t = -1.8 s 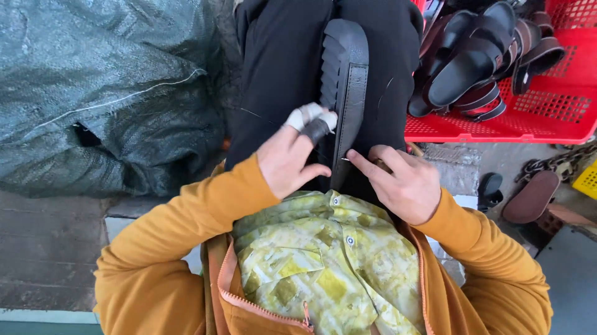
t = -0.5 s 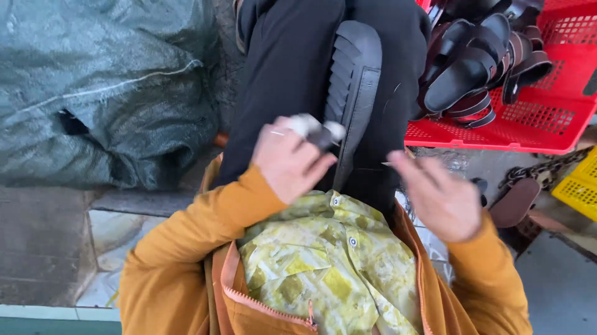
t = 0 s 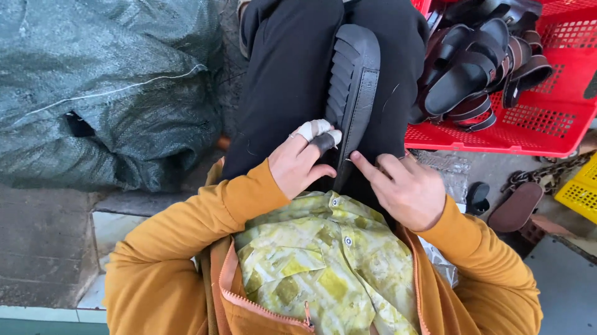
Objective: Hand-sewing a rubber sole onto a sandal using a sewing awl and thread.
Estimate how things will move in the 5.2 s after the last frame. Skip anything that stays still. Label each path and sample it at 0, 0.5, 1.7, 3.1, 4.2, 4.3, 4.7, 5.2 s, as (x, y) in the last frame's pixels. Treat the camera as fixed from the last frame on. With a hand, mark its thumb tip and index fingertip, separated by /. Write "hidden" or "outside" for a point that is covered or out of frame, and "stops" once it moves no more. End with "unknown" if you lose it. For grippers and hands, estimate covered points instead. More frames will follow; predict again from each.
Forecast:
sewing awl: (375, 166) (371, 169) (369, 171) (377, 161) (371, 163) (388, 167) (376, 165) (371, 175)
thin dark thread: (376, 162) (385, 155) (264, 149) (261, 102) (340, 155) (326, 153) (261, 142) (348, 167)
left hand: (340, 173)/(337, 130) (332, 178)/(339, 167) (341, 178)/(336, 179) (341, 169)/(341, 111) (336, 164)/(334, 139) (340, 169)/(340, 139) (353, 176)/(341, 178) (349, 177)/(340, 174)
right hand: (374, 170)/(354, 152) (355, 172)/(357, 156) (375, 174)/(367, 162) (378, 165)/(353, 145) (367, 168)/(358, 155) (393, 171)/(372, 151) (374, 167)/(365, 156) (381, 174)/(370, 170)

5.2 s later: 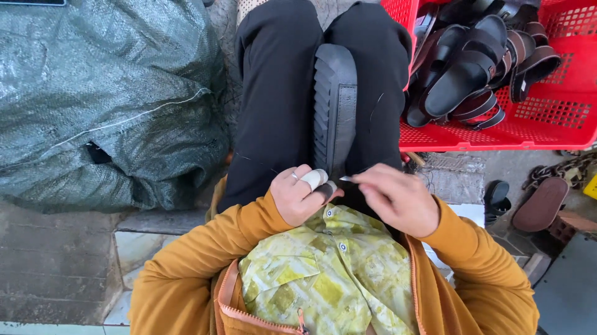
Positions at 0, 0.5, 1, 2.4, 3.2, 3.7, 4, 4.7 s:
black rubber-soled sandal: (335, 114) (334, 122) (337, 119) (343, 114) (335, 119) (343, 123) (340, 116) (342, 121)
sewing awl: (364, 181) (373, 178) (372, 182) (367, 163) (475, 150) (378, 185) (375, 156) (359, 159)
thin dark thread: (340, 177) (314, 164) (307, 109) hidden (364, 161) (324, 111) (259, 99) hidden
left hand: (340, 187)/(331, 185) (324, 191)/(304, 148) (287, 18)/(312, 33) (324, 170)/(318, 148) (327, 176)/(306, 158) (312, 18)/(331, 49) (322, 139)/(319, 89) (335, 179)/(317, 153)
right hand: (374, 180)/(363, 177) (369, 188)/(370, 150) (360, 181)/(349, 172) (357, 169)/(344, 156) (470, 151)/(474, 135) (358, 171)/(348, 162) (375, 160)/(348, 144) (350, 166)/(347, 152)

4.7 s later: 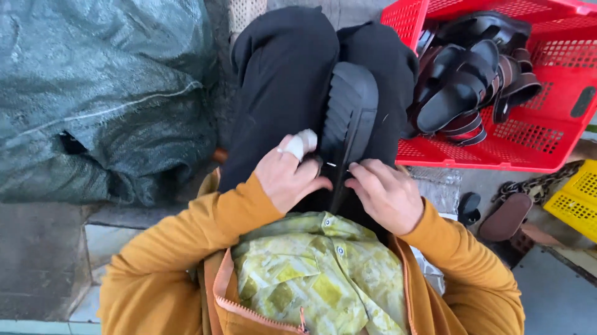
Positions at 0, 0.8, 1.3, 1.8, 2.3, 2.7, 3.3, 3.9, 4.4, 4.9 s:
sewing awl: (362, 170) (359, 172) (402, 187) (533, 139) (376, 186) (380, 163) (363, 166) (377, 167) (368, 167) (412, 168)
thin dark thread: hidden hidden (258, 155) (388, 154) (336, 119) (268, 95) (302, 125) (331, 151) (256, 167) (369, 169)
left hand: (338, 189)/(322, 161) (332, 177)/(325, 154) (340, 181)/(347, 168) (336, 187)/(325, 173) (334, 64)/(339, 112) (333, 139)/(335, 89) (341, 182)/(339, 130) (341, 187)/(331, 134) (325, 187)/(333, 174) (329, 167)/(327, 144)
right hand: (351, 175)/(351, 162) (350, 175)/(344, 163) (407, 187)/(379, 170) (519, 157)/(526, 139) (367, 177)/(354, 171) (379, 166)/(357, 150) (355, 171)/(350, 158) (375, 174)/(349, 158) (356, 174)/(357, 154) (404, 177)/(380, 153)

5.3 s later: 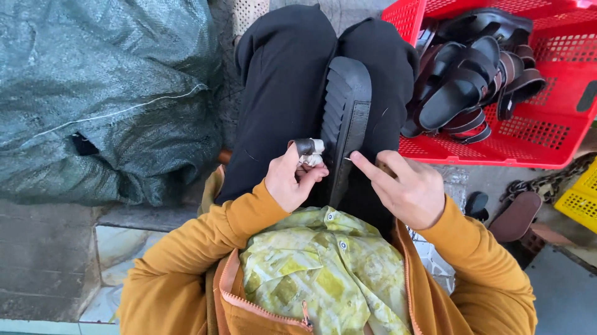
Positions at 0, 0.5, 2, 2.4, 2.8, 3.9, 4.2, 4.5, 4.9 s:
sewing awl: (379, 167) (377, 169) (470, 162) (387, 187) (384, 156) (383, 163) (385, 180) (382, 164) (566, 150)
thin dark thread: hidden hidden (376, 157) (335, 127) (274, 83) (268, 135) (267, 147) (273, 147) (386, 159)
left hand: (325, 168)/(319, 150) (327, 170)/(319, 150) (336, 182)/(315, 142) (335, 84)/(338, 111) (341, 139)/(341, 86) (342, 170)/(338, 142) (345, 174)/(350, 167) (364, 180)/(344, 182) (337, 173)/(333, 152)
right hand: (377, 172)/(352, 154) (373, 174)/(350, 156) (451, 167)/(456, 133) (374, 176)/(360, 169) (382, 162)/(359, 143) (382, 171)/(361, 151) (391, 183)/(374, 168) (378, 167)/(370, 157) (558, 144)/(532, 143)

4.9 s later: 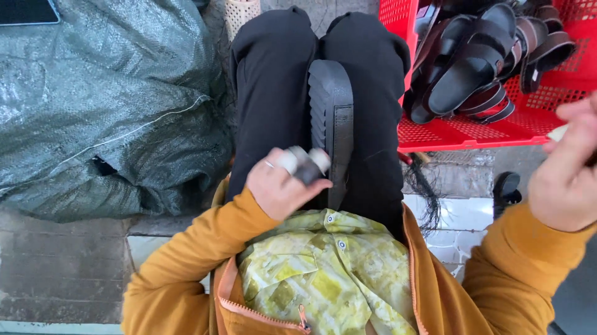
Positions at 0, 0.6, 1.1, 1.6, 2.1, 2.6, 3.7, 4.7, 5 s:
black rubber-soled sandal: (331, 128) (333, 127) (333, 127) (334, 133) (344, 134) (335, 134) (336, 131) (331, 127) (330, 124)
sewing awl: (574, 138) (374, 170) (372, 150) (355, 156) (367, 160) (379, 165) (359, 155) (373, 157) (525, 123)
thin dark thread: (375, 160) (313, 103) (256, 104) (253, 120) hidden hidden (316, 158) (258, 153) (369, 144)
left hand: (327, 176)/(319, 157) (284, 10)/(309, 37) (331, 165)/(323, 109) (332, 178)/(323, 115) (327, 165)/(323, 143) (308, 158)/(297, 128) (324, 170)/(309, 143) (333, 168)/(332, 171) (334, 163)/(328, 164)
right hand: (565, 131)/(535, 132) (360, 161)/(351, 153) (371, 155)/(347, 137) (350, 162)/(341, 149) (359, 168)/(348, 153) (383, 166)/(364, 151) (353, 162)/(346, 147) (378, 161)/(364, 148) (500, 118)/(509, 98)

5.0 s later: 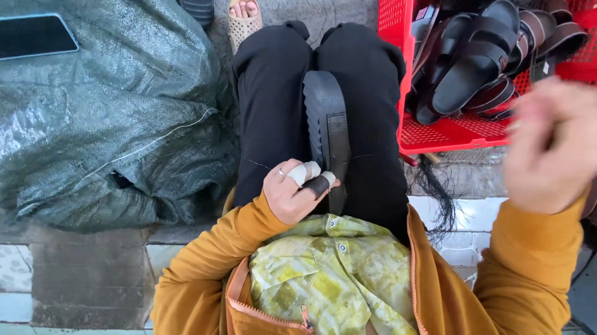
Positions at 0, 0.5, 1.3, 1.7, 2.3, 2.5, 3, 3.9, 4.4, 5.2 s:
black rubber-soled sandal: (327, 138) (327, 136) (328, 135) (332, 142) (334, 150) (339, 145) (327, 150) (328, 143) stops
sewing awl: (534, 128) (495, 129) (372, 167) (377, 156) (357, 165) (366, 165) (388, 175) (368, 184) (368, 163) (355, 156)
thin dark thread: (368, 155) (263, 165) (300, 99) (262, 125) (252, 139) hidden hidden hidden hidden hidden
left hand: (334, 175)/(327, 177) (338, 180)/(329, 172) (275, 49)/(282, 59) (337, 171)/(319, 108) (337, 183)/(319, 135) (324, 205)/(317, 193) (328, 176)/(316, 172) (327, 181)/(309, 167) (274, 36)/(283, 40) (330, 175)/(311, 157)
right hand: (506, 123)/(514, 103) (458, 120)/(458, 112) (363, 167)/(353, 153) (373, 161)/(348, 144) (352, 170)/(345, 154) (359, 172)/(353, 155) (392, 179)/(367, 159) (362, 188)/(360, 154) (360, 166)/(354, 149) (346, 158)/(342, 146)

